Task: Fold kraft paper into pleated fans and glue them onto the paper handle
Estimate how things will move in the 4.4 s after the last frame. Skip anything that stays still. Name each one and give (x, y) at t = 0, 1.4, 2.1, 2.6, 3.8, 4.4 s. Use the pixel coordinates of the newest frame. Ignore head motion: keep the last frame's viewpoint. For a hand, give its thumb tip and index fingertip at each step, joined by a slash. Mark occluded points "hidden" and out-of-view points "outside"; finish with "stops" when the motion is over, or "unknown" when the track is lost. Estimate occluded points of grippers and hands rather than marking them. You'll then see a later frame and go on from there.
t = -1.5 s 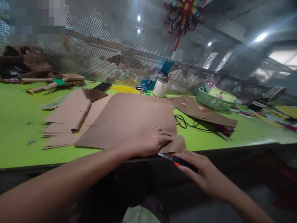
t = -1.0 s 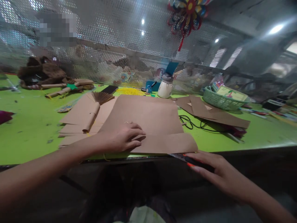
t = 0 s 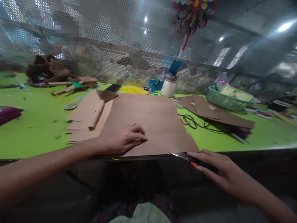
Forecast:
orange utility knife: (194, 161) (185, 163) (170, 163) (163, 164) (174, 165) (163, 169)
left hand: (141, 142)/(150, 142) (142, 143)/(151, 142) (143, 143)/(151, 142) (144, 143)/(150, 142) (128, 144)/(136, 145) (128, 145)/(136, 144)
right hand: (199, 168)/(188, 155) (189, 172)/(179, 158) (173, 170)/(163, 157) (164, 169)/(156, 159) (176, 171)/(167, 159) (168, 176)/(157, 163)

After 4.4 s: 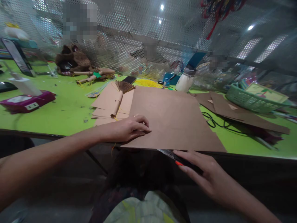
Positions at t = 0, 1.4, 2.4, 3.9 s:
orange utility knife: (181, 160) (156, 161) (150, 160) (219, 112)
left hand: (146, 133)/(153, 134) (140, 133)/(146, 135) (138, 136)/(146, 137) (150, 140)/(150, 128)
right hand: (185, 168)/(174, 154) (162, 169)/(152, 156) (151, 165)/(144, 153) (218, 116)/(220, 110)

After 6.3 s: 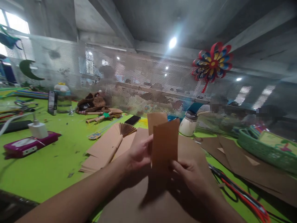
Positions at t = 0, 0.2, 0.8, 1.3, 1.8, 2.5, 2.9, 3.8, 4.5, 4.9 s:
small folded kraft paper: (164, 145) (163, 141) (160, 145) (161, 145) (160, 143) (163, 153) (164, 153) (162, 147) (168, 137) (169, 139)
left hand: (157, 134)/(167, 141) (152, 131)/(170, 142) (162, 140)/(169, 149) (161, 139)/(169, 147) (161, 137)/(168, 146) (165, 143)/(170, 147) (165, 143)/(170, 149) (161, 138)/(167, 145) (172, 164)/(172, 172) (173, 167)/(171, 174)
right hand: (171, 161)/(169, 173) (169, 158)/(168, 173) (168, 161)/(169, 182) (168, 161)/(172, 181) (173, 159)/(172, 167) (167, 166)/(161, 163) (166, 172)/(165, 179) (166, 169)/(169, 180) (172, 162)/(171, 168) (171, 164)/(171, 171)

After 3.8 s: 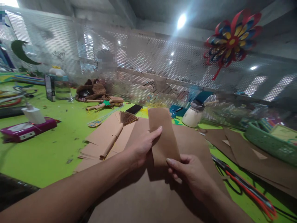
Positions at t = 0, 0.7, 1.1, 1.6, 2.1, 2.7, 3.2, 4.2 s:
small folded kraft paper: (163, 137) (171, 127) (172, 129) (169, 131) (171, 130) (170, 133) (163, 143) (166, 140)
left hand: (164, 127)/(170, 135) (174, 155)/(173, 163) (175, 158)/(172, 165) (170, 162)/(170, 164) (172, 158)/(166, 165) (169, 158)/(168, 161) (158, 124)/(162, 128) (153, 124)/(155, 126)
right hand: (167, 160)/(170, 170) (174, 153)/(173, 159) (173, 155)/(172, 162) (169, 155)/(172, 163) (175, 156)/(177, 165) (176, 152)/(171, 158) (173, 154)/(173, 164) (181, 144)/(180, 151)

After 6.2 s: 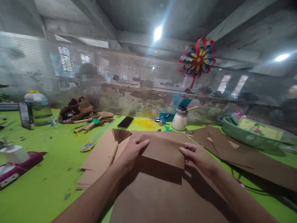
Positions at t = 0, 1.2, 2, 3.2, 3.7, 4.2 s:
orange utility knife: hidden (226, 163) (231, 160) hidden (189, 184) (187, 184)
small folded kraft paper: (162, 151) (154, 137) (143, 125) (156, 136) (154, 134) (154, 134)
left hand: (150, 139)/(151, 142) (146, 133)/(145, 131) (134, 129)/(133, 127) (144, 133)/(145, 129) stops
right hand: (180, 148)/(182, 155) (227, 164)/(221, 160) (236, 153)/(232, 154) unknown

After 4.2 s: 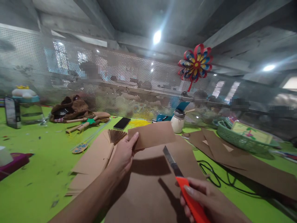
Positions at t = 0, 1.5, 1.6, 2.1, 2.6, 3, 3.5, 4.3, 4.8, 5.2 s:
orange utility knife: (186, 188) (192, 181) (192, 182) (194, 184) (195, 186) (200, 191) (197, 187) (200, 194) (197, 191) (196, 189)
small folded kraft paper: (152, 136) (155, 139) (156, 140) (157, 141) (158, 141) stops
left hand: (141, 134)/(142, 133) (144, 137)/(144, 136) (145, 137)/(144, 137) (146, 138)/(146, 139) (147, 138)/(144, 143) (149, 139)/(145, 144) (149, 139)/(146, 139) (150, 140)/(147, 142) (151, 141)/(149, 144) (148, 140)/(145, 145)
right hand: (183, 185)/(178, 192) (185, 173)/(180, 178) (185, 174)/(181, 179) (186, 177)/(182, 182) (188, 179)/(183, 184) (193, 183)/(189, 188) (188, 178)/(184, 185) (195, 186)/(188, 193) (191, 182)/(185, 188) (191, 180)/(186, 189)

